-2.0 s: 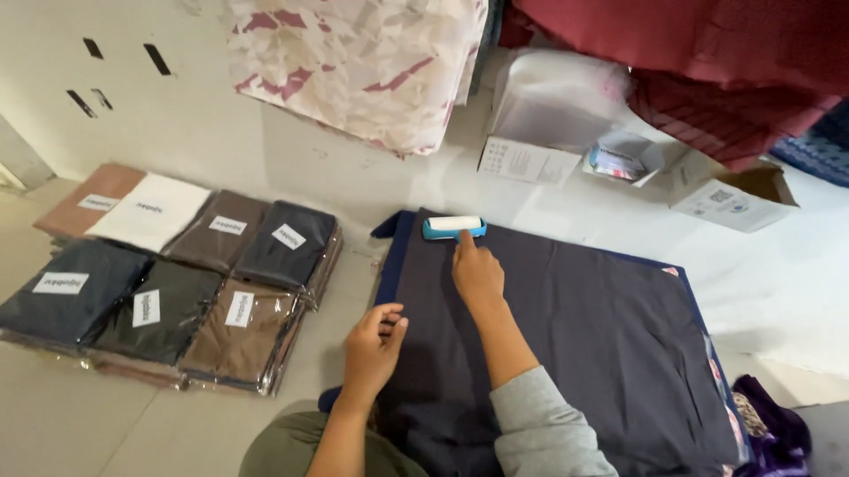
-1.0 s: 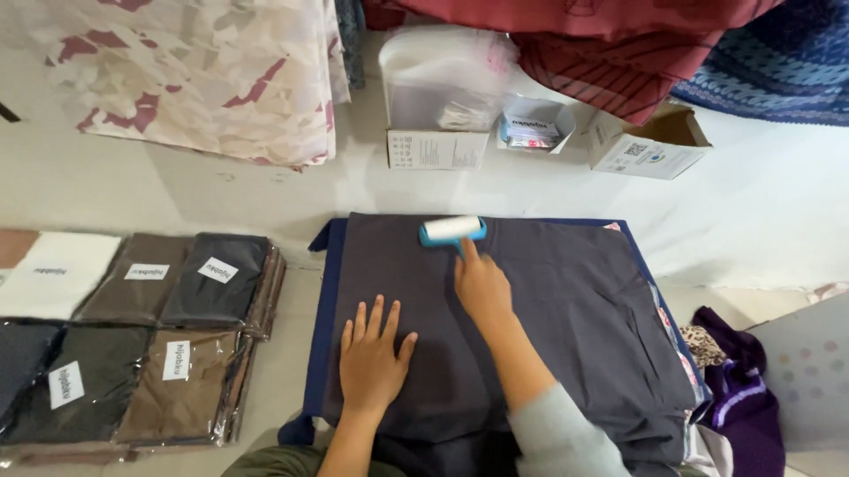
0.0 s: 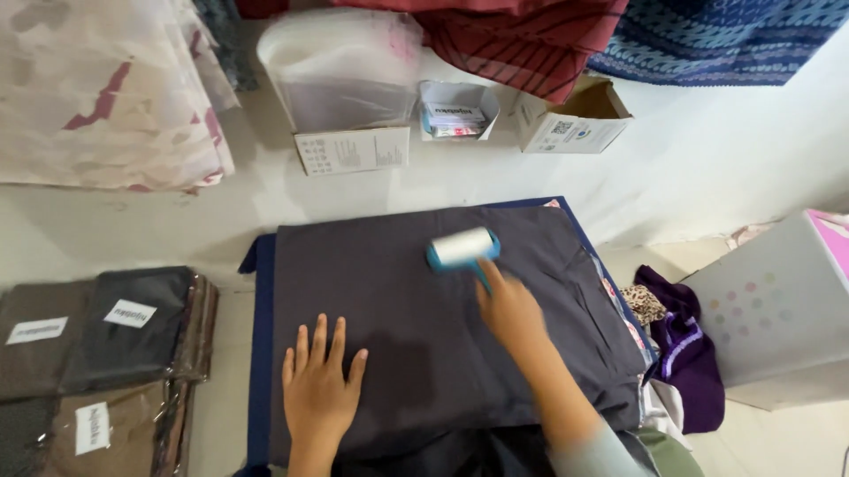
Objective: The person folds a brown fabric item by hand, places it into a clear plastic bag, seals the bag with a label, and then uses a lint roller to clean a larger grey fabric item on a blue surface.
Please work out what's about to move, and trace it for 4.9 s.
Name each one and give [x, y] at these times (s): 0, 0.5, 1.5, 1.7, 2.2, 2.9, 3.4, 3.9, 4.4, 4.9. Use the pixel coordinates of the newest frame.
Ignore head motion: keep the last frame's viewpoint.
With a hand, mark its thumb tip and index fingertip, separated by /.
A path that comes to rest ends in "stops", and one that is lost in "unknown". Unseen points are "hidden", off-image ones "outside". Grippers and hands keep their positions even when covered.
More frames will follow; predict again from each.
blue lint roller with white roll: [464, 252] [524, 273] [606, 398] [621, 357] [536, 205] [541, 340] [452, 351] [665, 318] [608, 123] [617, 110]
dark grey fabric with floral trim: [451, 331] [451, 331] [451, 331] [451, 331] [451, 331] [451, 331] [451, 331] [451, 331] [451, 331] [470, 380]
left hand: [364, 353]/[340, 319] [363, 355]/[339, 321] [360, 358]/[337, 322] [360, 357]/[337, 323] [357, 357]/[334, 323] [326, 370]/[317, 344] [317, 383]/[308, 352] [321, 382]/[318, 356] [286, 414]/[284, 390] [289, 424]/[298, 435]
right hand: [478, 287]/[478, 261] [542, 314]/[541, 285] [648, 417]/[634, 388] [655, 390]/[650, 360] [551, 225]/[553, 207] [592, 376]/[574, 348] [495, 354]/[472, 341] [727, 330]/[698, 310] [650, 166]/[666, 134] [651, 213]/[655, 190]

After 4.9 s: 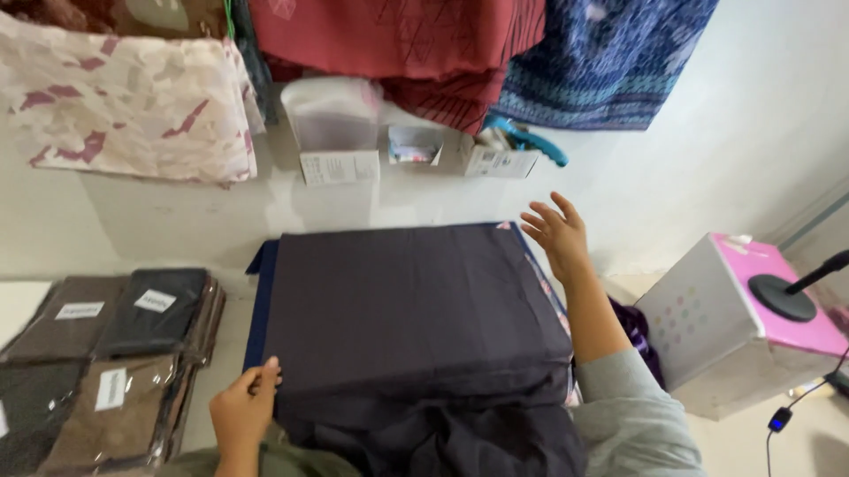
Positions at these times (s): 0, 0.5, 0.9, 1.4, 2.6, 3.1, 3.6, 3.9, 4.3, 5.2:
dark grey fabric with floral trim: [418, 338] [419, 339] [414, 345] [416, 340] [405, 326] [419, 313] [425, 329] [440, 330] [436, 324] [417, 312]
left hand: [274, 363]/[279, 380] [302, 410]/[266, 415] [290, 425]/[266, 419] [270, 423]/[260, 419] [289, 254]/[281, 254] [265, 325]/[263, 349] [296, 398]/[295, 426] [310, 401]/[300, 409] [312, 397]/[297, 400] [256, 314]/[255, 313]
right hand: [540, 205]/[551, 195] [574, 353]/[575, 351] [556, 376]/[562, 369] [570, 372]/[573, 367] [521, 233]/[528, 237] [568, 301]/[575, 314] [558, 354]/[572, 348] [592, 348]/[600, 340] [587, 347]/[594, 339] [535, 158]/[555, 132]

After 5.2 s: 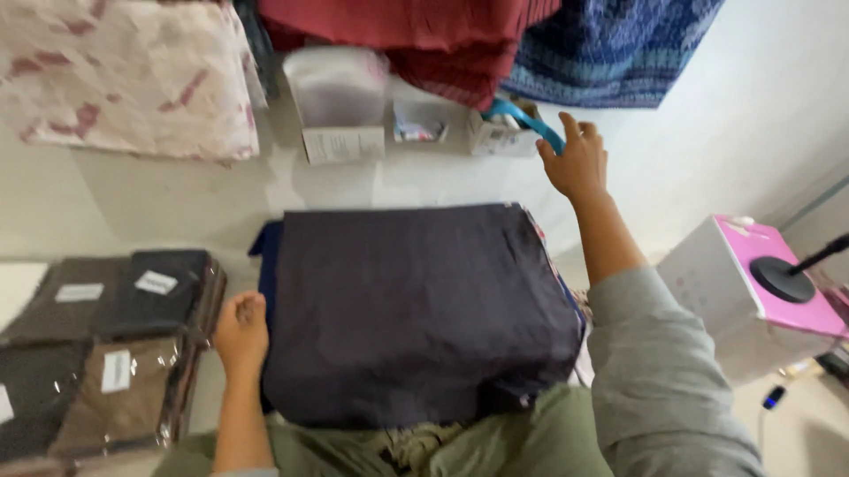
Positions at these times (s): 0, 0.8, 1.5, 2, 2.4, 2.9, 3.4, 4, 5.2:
blue lint roller with white roll: [523, 121] [325, 306] [385, 354] [335, 225] [418, 352] [388, 221] [464, 323] [456, 266] [545, 334]
left hand: [257, 300]/[256, 298] [236, 308]/[239, 308] [300, 295]/[299, 282] [308, 308]/[300, 291] [312, 313]/[303, 294] [308, 316]/[298, 298] [310, 317]/[298, 299] [304, 320]/[293, 303] [299, 325]/[286, 312]
right hand: [540, 142]/[562, 115] [350, 337]/[339, 312] [408, 403]/[399, 371] [340, 248]/[342, 230] [444, 404]/[442, 359] [391, 245]/[395, 224] [482, 374]/[482, 337] [469, 305]/[468, 277] [565, 389]/[566, 352]

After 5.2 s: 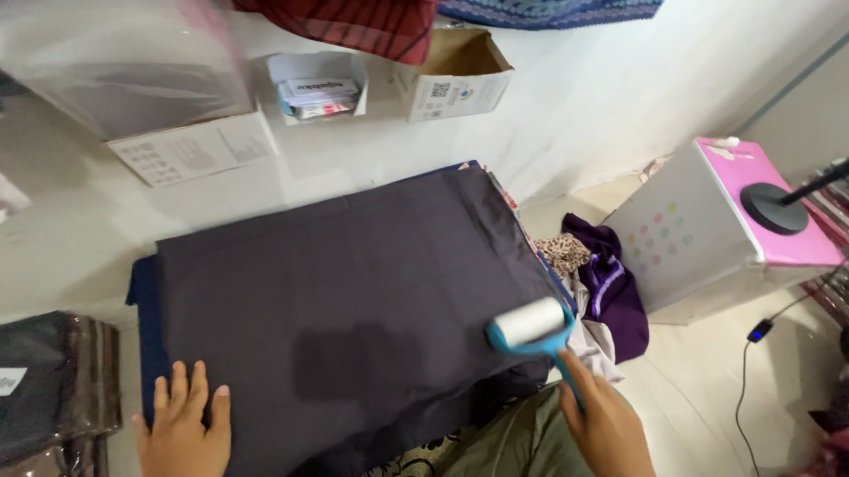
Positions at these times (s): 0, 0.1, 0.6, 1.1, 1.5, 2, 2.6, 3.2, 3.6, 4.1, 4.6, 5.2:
blue lint roller with white roll: [533, 330] [523, 283] [460, 163] [253, 445] [452, 332] [548, 194] [475, 82] [475, 82] [475, 82] [475, 82] [475, 82] [455, 72]
dark grey fabric with floral trim: [352, 318] [352, 318] [352, 318] [352, 318] [352, 318] [352, 318] [352, 318] [370, 343] [384, 367] [379, 311] [361, 309] [356, 321]
left hand: [221, 387]/[200, 367] [221, 384]/[199, 366] [214, 388]/[191, 361] [138, 453]/[181, 378] [178, 423]/[210, 383] [137, 454]/[188, 386] [112, 469]/[175, 442] outside outside [76, 264]/[85, 267] [175, 275]/[163, 281] [199, 396]/[177, 382]
right hand: [565, 394]/[561, 351] [551, 334]/[545, 300] [480, 179]/[480, 157] [300, 435]/[273, 431] [496, 329]/[470, 314] [620, 226]/[599, 196] [581, 219]/[565, 207] [546, 348]/[548, 334] [576, 350]/[568, 334] [541, 141]/[541, 141] [486, 183]/[496, 188] [474, 90]/[466, 59]

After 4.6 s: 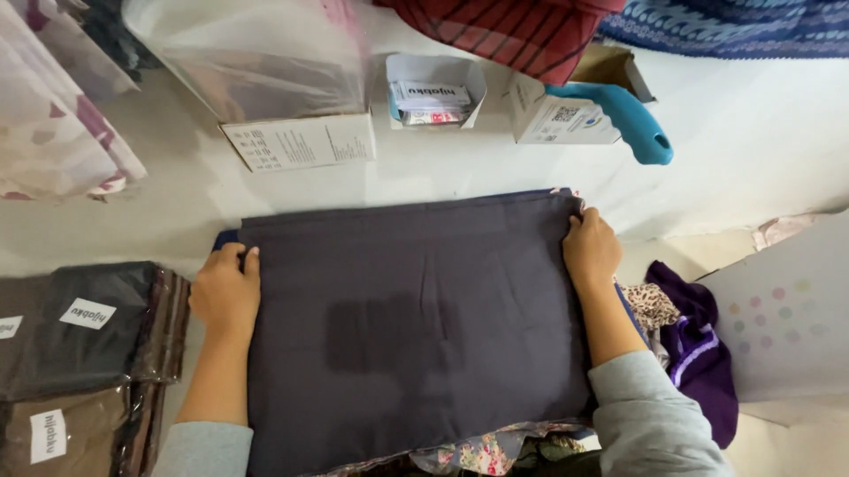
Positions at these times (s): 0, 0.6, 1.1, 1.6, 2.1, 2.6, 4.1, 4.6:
blue lint roller with white roll: [610, 106] [583, 99] [348, 375] [264, 269] [379, 310] [411, 347] [509, 206] [597, 389]
dark grey fabric with floral trim: [418, 325] [421, 342] stops
left hand: [252, 251]/[241, 254] [250, 375]/[234, 355] [242, 387]/[240, 415] [235, 390]/[238, 407] [245, 392]/[250, 405] [232, 394]/[225, 433] [226, 395]/[220, 426] [225, 390]/[212, 428]
right hand: [574, 218]/[585, 225] [601, 121]/[596, 85] [394, 425]/[378, 381] [286, 304]/[279, 275] [401, 364]/[395, 329] [434, 415]/[429, 374] [518, 242]/[522, 213] [619, 471]/[630, 421]

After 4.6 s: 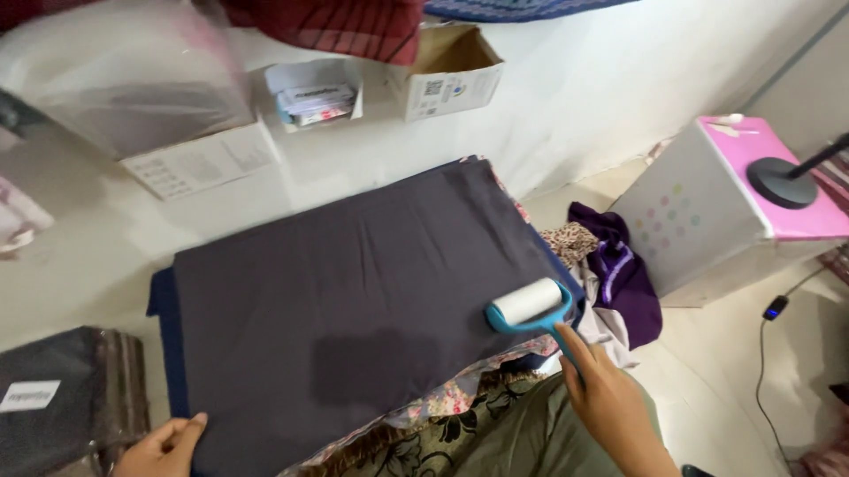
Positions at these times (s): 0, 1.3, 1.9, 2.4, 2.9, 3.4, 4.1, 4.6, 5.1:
blue lint roller with white roll: [532, 310] [457, 67] [465, 73] stops
dark grey fabric with floral trim: [365, 311] [365, 311] [376, 311] [382, 311] [386, 312] [385, 306] [367, 270] stops
navy blue cloth: [171, 344] [171, 344] [171, 344] [171, 344] [171, 344] [171, 344] [379, 341] [398, 378] [402, 366]
left hand: [204, 416]/[201, 452] [206, 400]/[200, 437] [218, 462]/[188, 466] outside outside outside [253, 410]/[192, 383] outside [261, 363]/[247, 334]
right hand: [561, 367]/[559, 325] [504, 89]/[518, 52] [565, 303]/[573, 293] [545, 316]/[557, 301] [551, 319]/[571, 295] [559, 312]/[576, 292] [514, 291]/[524, 239] [579, 357]/[548, 339] [497, 230]/[499, 193]

